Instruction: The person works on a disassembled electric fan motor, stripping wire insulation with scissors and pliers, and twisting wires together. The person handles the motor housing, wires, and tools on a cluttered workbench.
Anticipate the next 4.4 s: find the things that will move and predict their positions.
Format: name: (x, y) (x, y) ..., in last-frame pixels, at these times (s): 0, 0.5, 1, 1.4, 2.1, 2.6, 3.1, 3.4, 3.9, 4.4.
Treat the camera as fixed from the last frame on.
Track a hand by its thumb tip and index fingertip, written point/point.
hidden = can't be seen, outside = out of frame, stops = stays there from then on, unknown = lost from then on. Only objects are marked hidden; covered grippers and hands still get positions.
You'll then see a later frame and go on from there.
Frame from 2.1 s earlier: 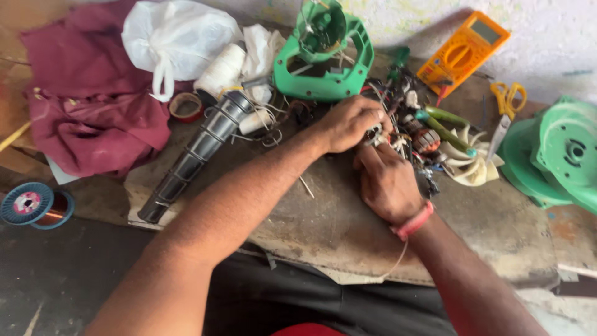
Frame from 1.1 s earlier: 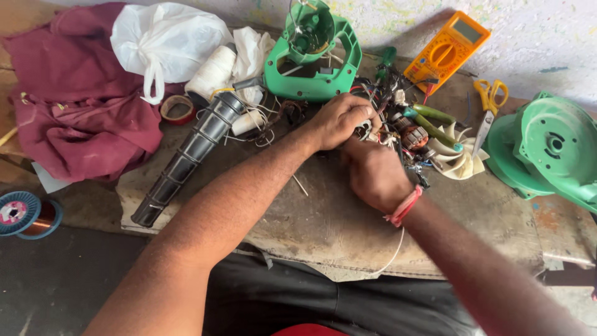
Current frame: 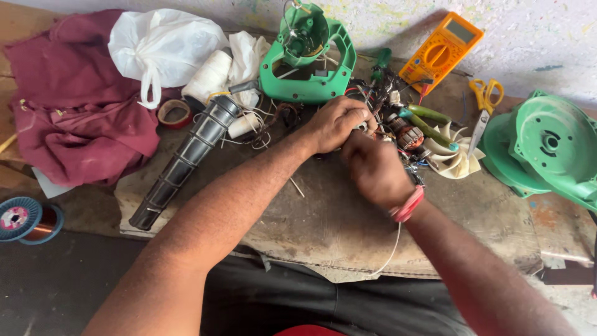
ring-shaped metal motor stator: (360, 129) (360, 129) (347, 129) (341, 134) (345, 132) (345, 132) (345, 131) (349, 129) stops
left hand: (364, 114)/(369, 130) (366, 113)/(371, 125) (342, 99)/(347, 81) (338, 172)/(331, 143) (338, 178)/(339, 144) (328, 167)/(331, 151) (341, 135)/(335, 123) (344, 122)/(336, 120) (346, 122)/(344, 109) (348, 128)/(349, 110)
right hand: (354, 157)/(346, 155) (361, 160)/(352, 153) (361, 133)/(360, 113) (358, 131)/(360, 116) (359, 130)/(362, 115) (360, 131)/(362, 116) (369, 129)/(367, 117) (456, 110)/(451, 103) (435, 118)/(437, 120) (414, 115)/(421, 105)

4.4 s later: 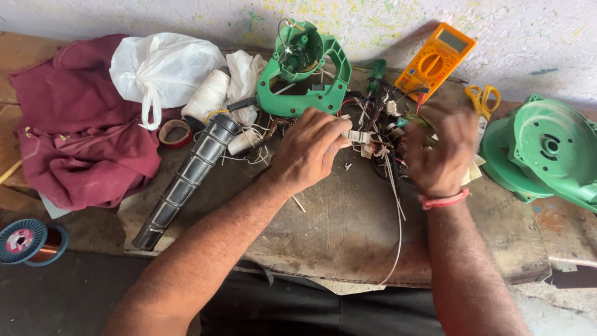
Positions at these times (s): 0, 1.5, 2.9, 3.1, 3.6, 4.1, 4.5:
ring-shaped metal motor stator: (353, 137) (339, 129) (319, 111) (323, 112) (322, 111) (321, 111) (327, 117)
green-handled cutting pliers: (405, 122) (408, 121) (351, 134) (383, 116) (393, 114) (359, 134) (370, 127)
left hand: (349, 139)/(349, 121) (340, 150)/(340, 101) (332, 134)/(316, 82) (333, 135)/(316, 83) (334, 135)/(316, 85) (335, 136)/(318, 84) (319, 119)/(329, 90)
right hand: (414, 124)/(421, 115) (407, 127)/(422, 131) (362, 163)/(356, 130) (372, 147)/(386, 102) (377, 139)/(398, 98) (361, 164)/(362, 131) (369, 157)/(373, 114)

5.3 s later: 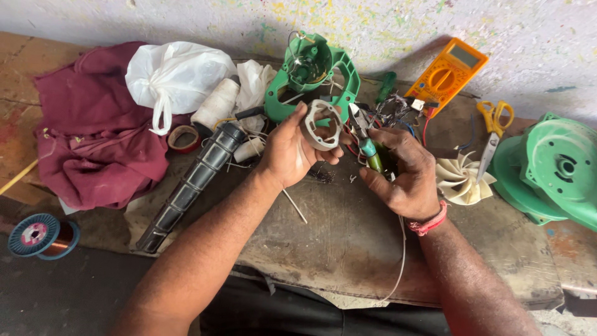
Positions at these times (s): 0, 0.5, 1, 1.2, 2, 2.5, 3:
ring-shaped metal motor stator: (323, 125) (328, 132) (324, 127) (327, 126) (335, 136) (340, 141) (358, 129)
green-handled cutting pliers: (368, 147) (375, 142) (411, 140) (467, 113) (472, 136) (475, 151) (475, 151)
left hand: (298, 104)/(339, 112) (308, 112)/(341, 115) (305, 110)/(336, 106) (306, 110)/(336, 108) (334, 130)/(345, 124) (364, 149)/(334, 151) (377, 137)/(352, 132)
right hand: (364, 174)/(373, 138) (368, 167)/(383, 133) (391, 161)/(423, 130) (453, 131)/(475, 109) (429, 149)/(433, 136) (374, 186)/(376, 178) (370, 184)/(360, 172)

